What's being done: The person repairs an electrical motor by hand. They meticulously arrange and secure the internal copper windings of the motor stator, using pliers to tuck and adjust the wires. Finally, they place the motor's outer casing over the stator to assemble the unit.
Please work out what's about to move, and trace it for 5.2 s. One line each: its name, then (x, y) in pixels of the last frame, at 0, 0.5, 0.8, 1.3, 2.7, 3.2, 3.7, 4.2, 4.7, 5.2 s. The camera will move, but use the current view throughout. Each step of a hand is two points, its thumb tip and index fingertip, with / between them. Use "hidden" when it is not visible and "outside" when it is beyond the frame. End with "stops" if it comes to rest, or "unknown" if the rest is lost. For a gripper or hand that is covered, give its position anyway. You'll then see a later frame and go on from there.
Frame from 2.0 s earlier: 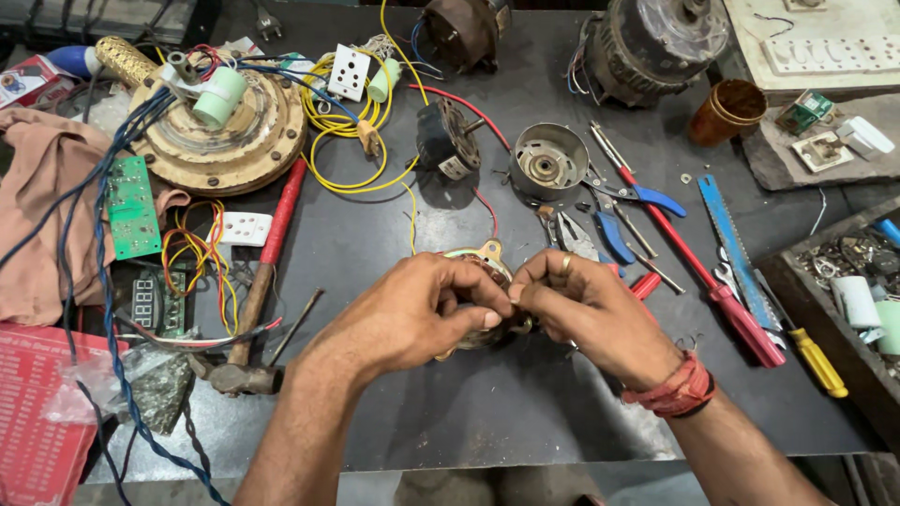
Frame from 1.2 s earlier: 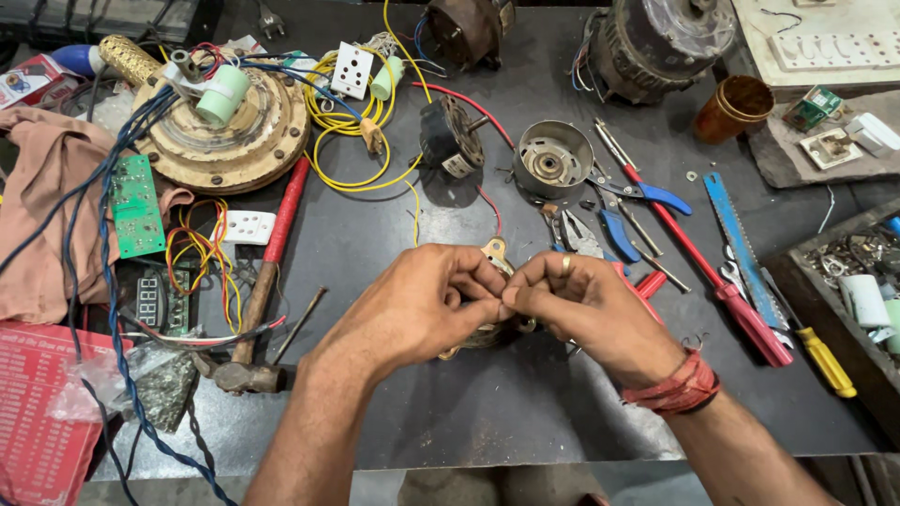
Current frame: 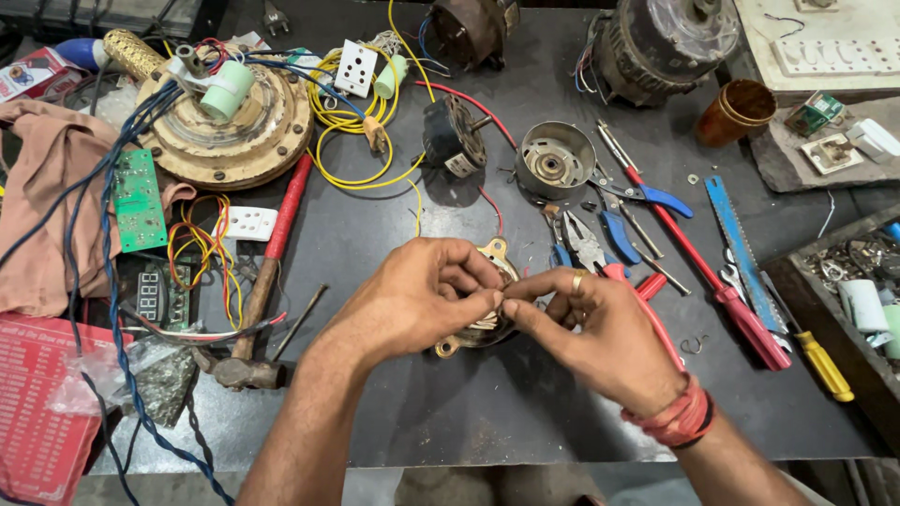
left hand: (495, 303)/(493, 296) (495, 303)/(493, 297) (492, 304)/(490, 298) (488, 305)/(488, 294) (499, 313)/(492, 290) (491, 297)/(497, 270) (493, 286)/(500, 281) (490, 274)/(492, 259) (491, 263)/(492, 249) (492, 278)/(501, 251)
right hand: (516, 316)/(511, 305) (507, 319)/(503, 302) (514, 309)/(511, 301) (510, 308)/(507, 299) (512, 316)/(508, 304) (504, 334)/(516, 312) (498, 321)/(501, 311) (511, 338)/(513, 330) (510, 327)/(510, 309) (529, 329)/(520, 316)

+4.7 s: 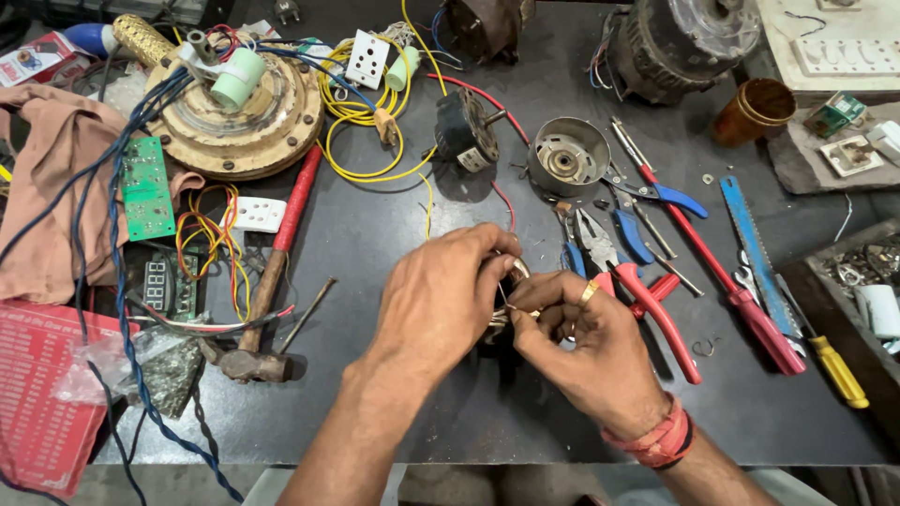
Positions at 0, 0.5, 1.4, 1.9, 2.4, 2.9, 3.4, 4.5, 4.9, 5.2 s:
white binding string: (505, 298) (513, 298) (519, 302) (516, 302) (523, 285) (538, 305) (523, 293) (521, 296) (521, 289) (516, 290)
left hand: (503, 259)/(504, 245) (504, 274)/(514, 248) (510, 294)/(496, 286) (509, 291)/(499, 280) (521, 284)/(517, 276) (517, 307)/(524, 293) (520, 302)/(521, 286) (516, 298)/(510, 290) (510, 294)/(504, 289) (511, 293)/(503, 288)
right hand: (520, 325)/(520, 307) (539, 328)/(531, 314) (539, 330)/(536, 313) (534, 327)/(523, 294) (551, 308)/(543, 296) (550, 294)/(537, 289) (541, 292)/(526, 285) (535, 301)/(526, 291) stops

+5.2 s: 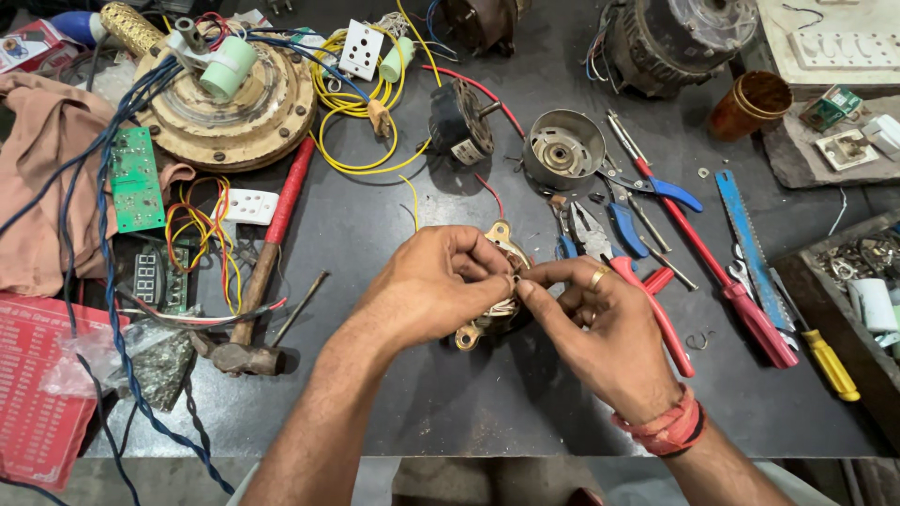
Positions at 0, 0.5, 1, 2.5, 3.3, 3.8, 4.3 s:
white binding string: (512, 284) (512, 291) (508, 296) (518, 296) (527, 305) (525, 280) (516, 303)
left hand: (507, 287)/(498, 282) (506, 285)/(501, 282) (504, 294)/(501, 291) (506, 289)/(500, 282) (500, 288)/(491, 281) (508, 282)/(514, 274) (511, 283)/(514, 273)
right hand: (525, 294)/(527, 282) (524, 311)/(523, 290) (520, 307)/(517, 297) (535, 299)/(532, 306) (561, 338)/(563, 330) (547, 280)/(540, 260) (550, 336)/(535, 321)

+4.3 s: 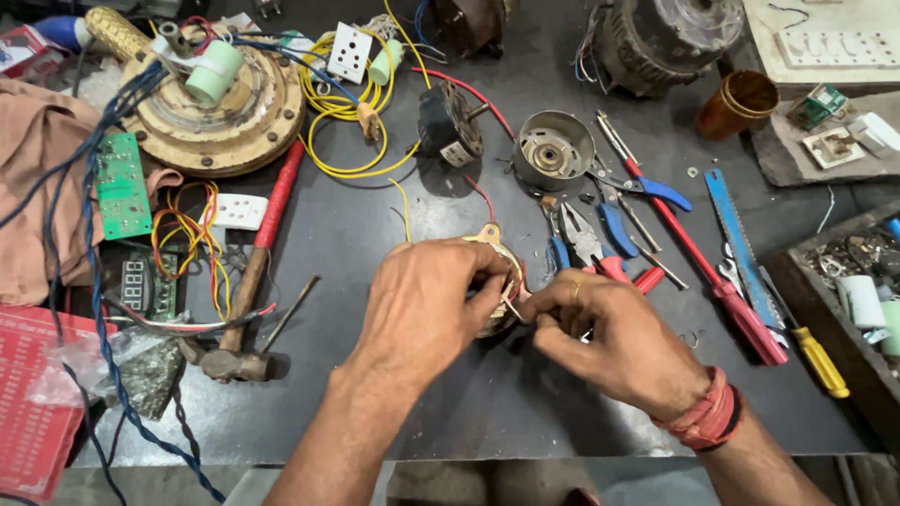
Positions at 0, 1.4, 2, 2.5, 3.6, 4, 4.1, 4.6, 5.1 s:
red-handled combination pliers: (602, 270) (608, 278) (642, 293) (530, 393) (520, 365) (522, 362) (523, 361) (528, 359) (519, 365)
white binding string: (509, 304) (502, 272) (492, 270) (496, 274) (498, 276) hidden hidden hidden hidden
left hand: (504, 284)/(507, 274) (501, 283)/(490, 279) (485, 278)/(471, 277) (491, 273)/(476, 273) (495, 284)/(486, 287) (489, 268)/(478, 266) (492, 260)/(480, 255) (498, 267)/(486, 263) (505, 283)/(497, 281)
right hand: (544, 337)/(529, 322) (580, 351)/(630, 270) (639, 323)/(623, 349) (550, 423)/(492, 414) (531, 379)/(484, 387) (529, 370)/(493, 405) (528, 372)/(493, 406) (530, 373)/(496, 402) (514, 378)/(477, 403)

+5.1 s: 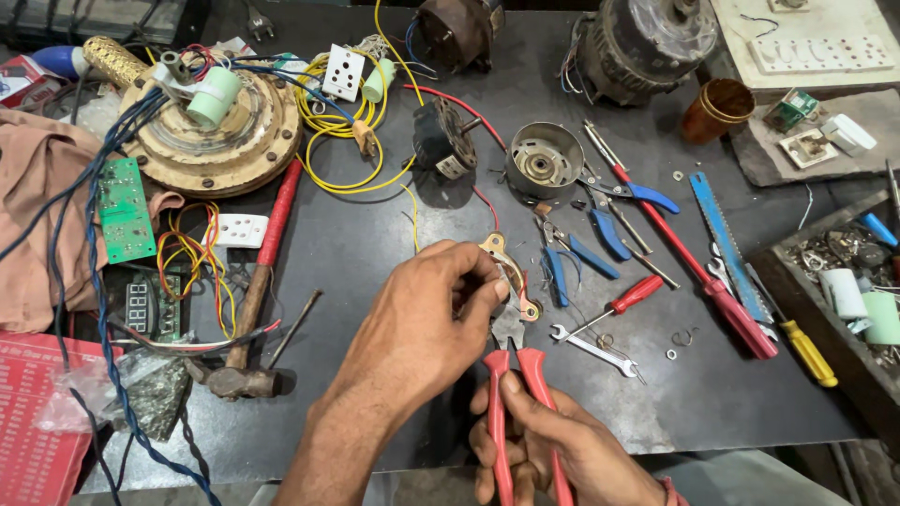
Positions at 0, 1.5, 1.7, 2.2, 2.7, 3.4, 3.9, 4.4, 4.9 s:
left hand: (499, 287)/(490, 285) (498, 293)/(489, 292) (499, 289)/(487, 291) (504, 286)/(484, 293) (491, 278)/(479, 284) (487, 289)/(476, 292) (483, 327)/(476, 301) (492, 311)/(483, 300) (484, 310)/(477, 291)
right hand: (511, 379)/(477, 406) (499, 387)/(449, 402) (496, 386)/(447, 398) (494, 386)/(450, 403) (502, 369)/(486, 426) (501, 371)/(484, 433) (518, 367)/(496, 432) (519, 367)/(500, 430) (511, 376)/(503, 427)

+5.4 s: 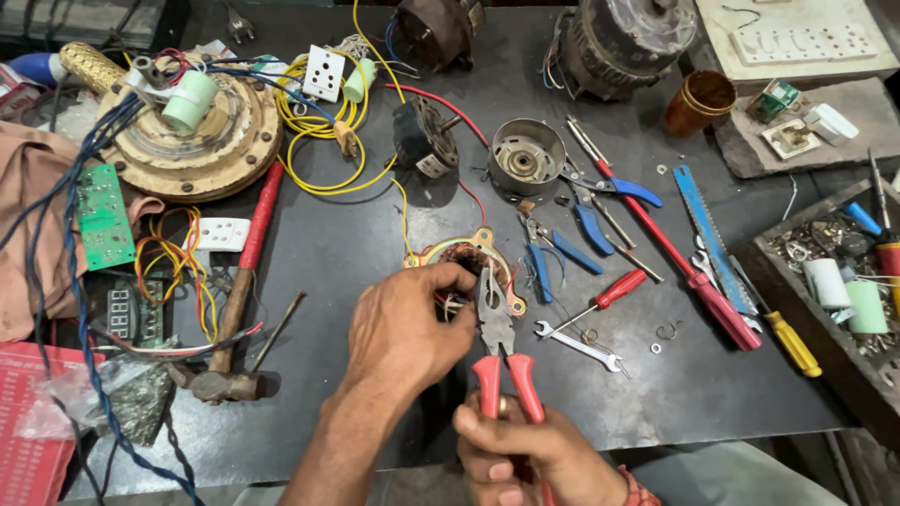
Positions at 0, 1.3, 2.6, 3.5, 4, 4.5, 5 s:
red-handled combination pliers: (505, 370) (618, 298) (621, 287) (613, 291) (585, 295) (596, 306) (587, 312)
white binding string: hidden (467, 304) (460, 300) (492, 289) (484, 296) (484, 296) hidden
left hand: (476, 310)/(470, 291) (462, 318)/(422, 313) (488, 308)/(465, 283) (488, 284)/(478, 280) (507, 253)/(486, 238) (478, 214)/(473, 199) (506, 282)/(490, 286)
right hand: (469, 420)/(483, 423) (589, 341)/(649, 296) (634, 307)/(592, 300) (629, 302)/(582, 305) (612, 320)/(546, 300) (619, 336)/(566, 317) (612, 344)/(557, 326)

